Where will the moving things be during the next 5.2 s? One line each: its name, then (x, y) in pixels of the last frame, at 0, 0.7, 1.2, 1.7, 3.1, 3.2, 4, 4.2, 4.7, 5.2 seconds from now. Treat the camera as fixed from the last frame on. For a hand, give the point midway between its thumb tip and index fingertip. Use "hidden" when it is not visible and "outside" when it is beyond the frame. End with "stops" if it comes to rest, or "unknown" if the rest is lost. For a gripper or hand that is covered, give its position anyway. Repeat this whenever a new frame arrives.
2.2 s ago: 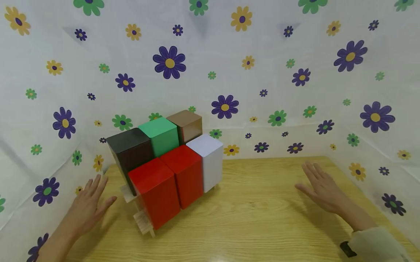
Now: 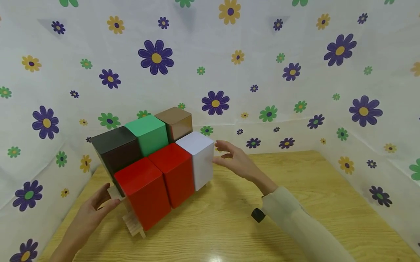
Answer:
white rectangular tin: (199, 158) (199, 158) (199, 158) (199, 158) (210, 163) (213, 163) (252, 155) (261, 156) (275, 157) (277, 157)
right hand: (216, 149) (205, 141) (202, 139) (199, 140) (214, 144) (217, 144) (257, 139) (265, 139) (279, 140) (282, 140)

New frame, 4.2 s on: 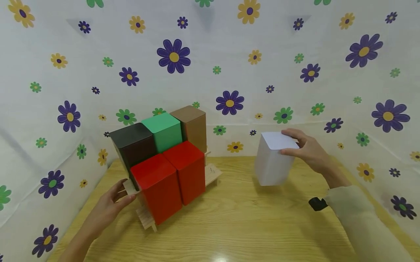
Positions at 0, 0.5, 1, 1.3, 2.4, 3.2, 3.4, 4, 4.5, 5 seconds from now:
white rectangular tin: (276, 158) (290, 159) (292, 159) (292, 158) (293, 154) stops
right hand: (280, 141) (295, 142) (297, 143) (298, 143) (301, 140) (308, 135) (314, 130) (289, 129) (256, 141) (225, 149)

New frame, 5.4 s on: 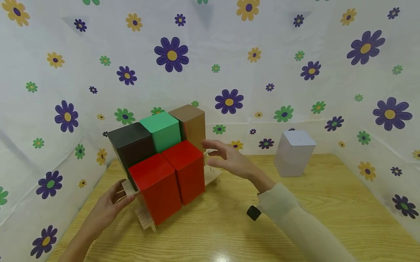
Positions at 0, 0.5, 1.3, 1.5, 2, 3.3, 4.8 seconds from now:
red rectangular tin: (187, 171) (187, 171) (188, 171) (189, 171) (194, 174) (263, 153) (263, 157)
right hand: (207, 150) (196, 149) (194, 154) (195, 156) (202, 159) (269, 139) (265, 144)

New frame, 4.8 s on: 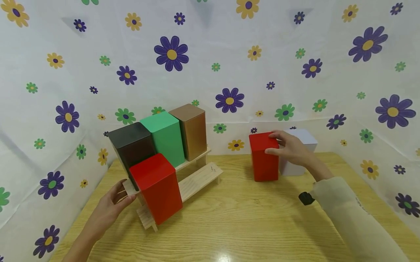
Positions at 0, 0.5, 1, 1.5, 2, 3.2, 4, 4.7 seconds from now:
red rectangular tin: (264, 156) (263, 155) (265, 153) (270, 151) (272, 151) stops
right hand: (266, 143) (268, 145) (273, 143) (276, 142) (277, 141) (255, 144) (199, 163) (174, 162)

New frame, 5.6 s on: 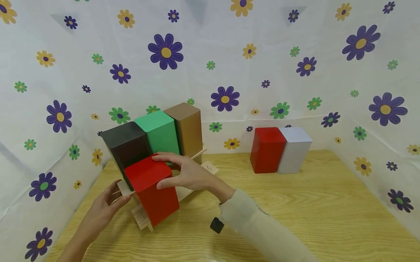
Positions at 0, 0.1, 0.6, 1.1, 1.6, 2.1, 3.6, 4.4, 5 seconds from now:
red rectangular tin: (154, 189) (155, 191) (178, 191) (222, 177) (254, 177) (285, 179) (303, 170) (300, 167) (301, 166)
right hand: (159, 169) (161, 170) (185, 169) (231, 159) (263, 161) (295, 163) (315, 155) (312, 152) (318, 146)

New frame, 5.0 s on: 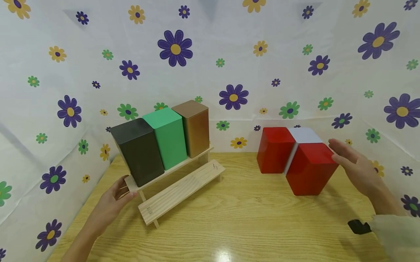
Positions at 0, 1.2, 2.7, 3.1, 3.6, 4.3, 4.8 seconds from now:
brown rectangular tin: (195, 127) (195, 127) (195, 127) (195, 128) (197, 130) (203, 135) (246, 148)
right hand: (329, 148) (275, 134) (201, 106) (198, 110) (202, 113) (211, 119) (258, 132)

